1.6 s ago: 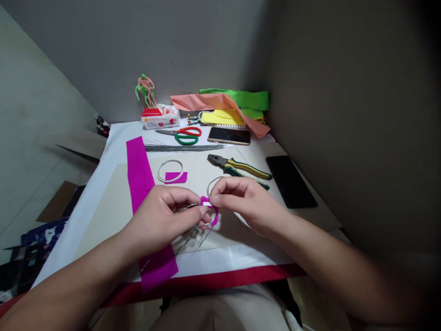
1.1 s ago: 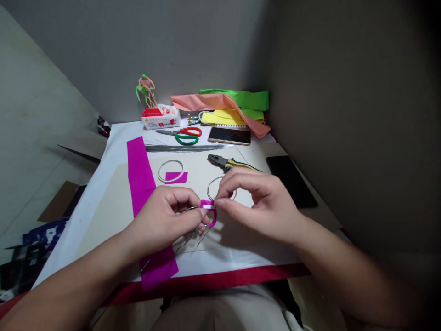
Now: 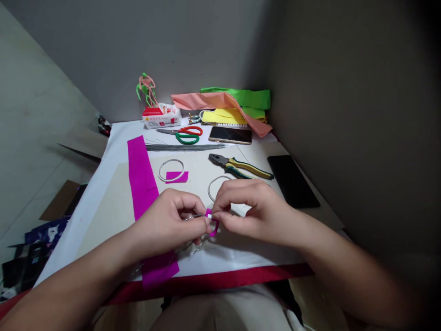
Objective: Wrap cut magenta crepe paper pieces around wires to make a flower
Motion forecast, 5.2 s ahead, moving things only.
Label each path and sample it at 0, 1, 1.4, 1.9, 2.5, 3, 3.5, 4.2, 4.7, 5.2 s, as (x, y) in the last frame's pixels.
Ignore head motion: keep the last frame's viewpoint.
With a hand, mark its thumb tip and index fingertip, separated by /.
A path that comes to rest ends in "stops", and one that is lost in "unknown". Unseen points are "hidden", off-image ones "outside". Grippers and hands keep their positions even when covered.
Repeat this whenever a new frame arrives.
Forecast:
wire frame wrapped with magenta crepe paper: (209, 221) (209, 210) (204, 196) (207, 200) (204, 201) (199, 197) (204, 199) (194, 218) (204, 208) (203, 206)
left hand: (210, 224)/(207, 232) (210, 211)/(209, 218) (207, 196)/(203, 204) (208, 199)/(203, 208) (207, 199)/(207, 206) (202, 197)/(200, 196) (204, 201)/(210, 204) (201, 214)/(209, 212) (207, 204)/(208, 206) (203, 195)/(205, 199)
right hand: (219, 215)/(216, 221) (230, 180)/(226, 184) (213, 200)/(209, 198) (211, 201)/(213, 196) (216, 201)/(208, 199) (215, 207)/(205, 199) (215, 202)/(198, 192) (220, 220)/(199, 216) (218, 213)/(203, 217) (215, 207)/(199, 199)

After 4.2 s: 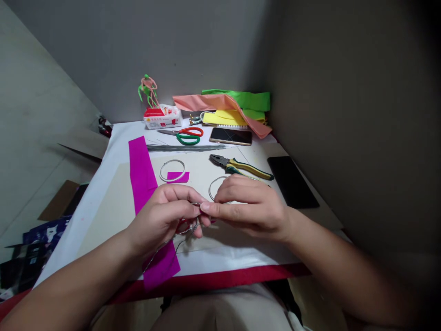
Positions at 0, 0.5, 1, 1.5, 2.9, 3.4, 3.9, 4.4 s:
wire frame wrapped with magenta crepe paper: (196, 217) (206, 207) (205, 204) (210, 195) (208, 199) (207, 201) (205, 203) (208, 191)
left hand: (203, 213)/(210, 211) (209, 203)/(209, 205) (205, 194)/(207, 199) (210, 193)/(210, 195) (205, 201)/(213, 200) (203, 203)/(210, 205) (201, 205)/(210, 207) (206, 194)/(212, 188)
right hand: (221, 218)/(201, 215) (220, 212)/(205, 216) (217, 206)/(202, 198) (215, 195)/(215, 191) (216, 197)/(212, 199) (213, 200)/(212, 202) (211, 207)/(210, 207) (217, 187)/(222, 182)

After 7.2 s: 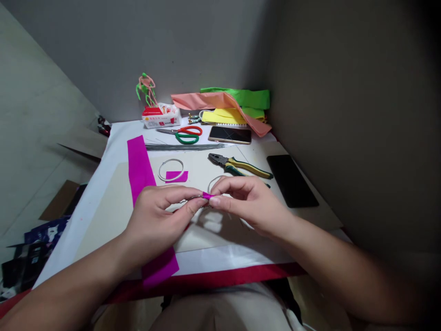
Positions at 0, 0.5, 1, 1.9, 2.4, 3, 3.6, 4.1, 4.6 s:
wire frame wrapped with magenta crepe paper: (207, 197) (207, 201) (204, 199) (157, 166) (120, 143) (132, 149) (150, 163) (176, 181) (185, 195)
small red-handled scissors: (176, 219) (176, 219) (176, 219) (176, 219) (176, 219) (194, 219) (209, 211) (232, 187) (240, 184)
left hand: (203, 198)/(207, 200) (203, 202)/(209, 206) (210, 199)/(212, 204) (152, 154)/(160, 161) (105, 133)/(114, 128) (122, 137)/(133, 137) (149, 152)/(155, 151) (173, 181)/(181, 185) (181, 194)/(192, 199)
right hand: (209, 203)/(211, 204) (213, 201)/(211, 205) (211, 200)/(213, 203) (191, 222)/(179, 212) (191, 227)/(187, 218) (195, 229)/(191, 222) (216, 213)/(213, 215) (226, 196)/(224, 200) (224, 201)/(225, 195)

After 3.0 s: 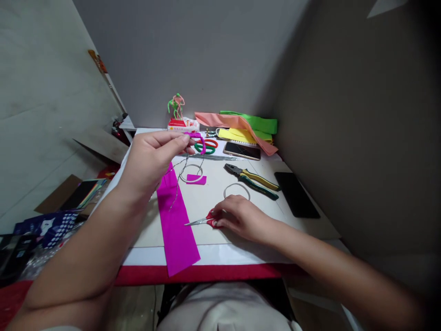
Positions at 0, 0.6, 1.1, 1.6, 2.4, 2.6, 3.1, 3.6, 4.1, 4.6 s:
wire frame wrapped with magenta crepe paper: (194, 147) (203, 159) (217, 176) (226, 186) (243, 196) (245, 209) (236, 192) (234, 193) (232, 194) (228, 188)
small red-handled scissors: (207, 221) (220, 215) (246, 193) (253, 191) (263, 200) (271, 203) (272, 184) (251, 189) (248, 192) (234, 200)
left hand: (191, 138)/(196, 140) (205, 151)/(207, 151) (215, 175)/(220, 180) (223, 185)/(230, 190) (237, 199)/(244, 192) (236, 189)/(241, 191) (242, 192)/(236, 204) (240, 195)/(236, 196) (235, 189)/(233, 197) (227, 185)/(229, 186)
right hand: (216, 223)/(212, 218) (234, 213)/(230, 216) (249, 196)/(247, 199) (248, 199)/(249, 194) (251, 198)/(255, 184) (254, 203)/(258, 187) (257, 187)/(260, 175) (247, 196)/(253, 184) (250, 196)/(252, 188) (246, 206)/(251, 202)

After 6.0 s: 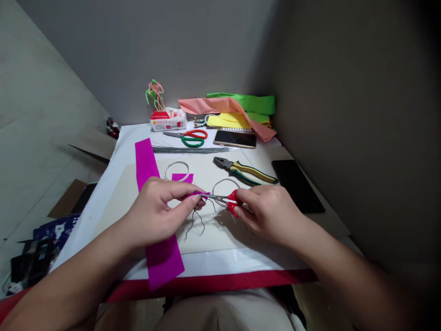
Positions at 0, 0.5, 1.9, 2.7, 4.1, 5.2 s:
wire frame wrapped with magenta crepe paper: (200, 200) (201, 201) (200, 200) (196, 192) (200, 195) (200, 197)
left hand: (198, 197)/(205, 203) (199, 197)/(208, 202) (199, 197)/(203, 204) (193, 188)/(199, 193) (197, 194)/(207, 190) (198, 197)/(206, 198)

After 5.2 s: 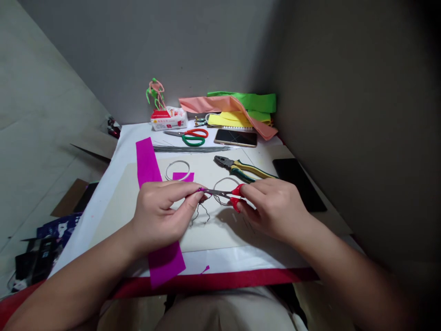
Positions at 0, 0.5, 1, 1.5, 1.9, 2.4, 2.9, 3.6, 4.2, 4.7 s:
wire frame wrapped with magenta crepe paper: (202, 196) (202, 196) (204, 196) (204, 195) (199, 190) (203, 195) (212, 213) (218, 197) stops
small red-handled scissors: (228, 195) (228, 196) (229, 196) (234, 187) (219, 215) stops
left hand: (200, 196)/(208, 197) (200, 196)/(207, 197) (202, 197)/(209, 197) (201, 194)/(208, 192) (194, 186)/(201, 186) (199, 193)/(205, 191) (211, 205)/(227, 204) (214, 208)/(227, 208) (218, 203)/(224, 216) (218, 203)/(224, 218)
right hand: (238, 199)/(244, 201) (235, 202)/(243, 200) (238, 198)/(246, 201) (240, 196)/(244, 197) (230, 214)/(235, 218) (224, 206)/(223, 210) (219, 224)/(221, 204) (226, 201)/(231, 202) (230, 194)/(234, 200) (233, 197)/(229, 209)

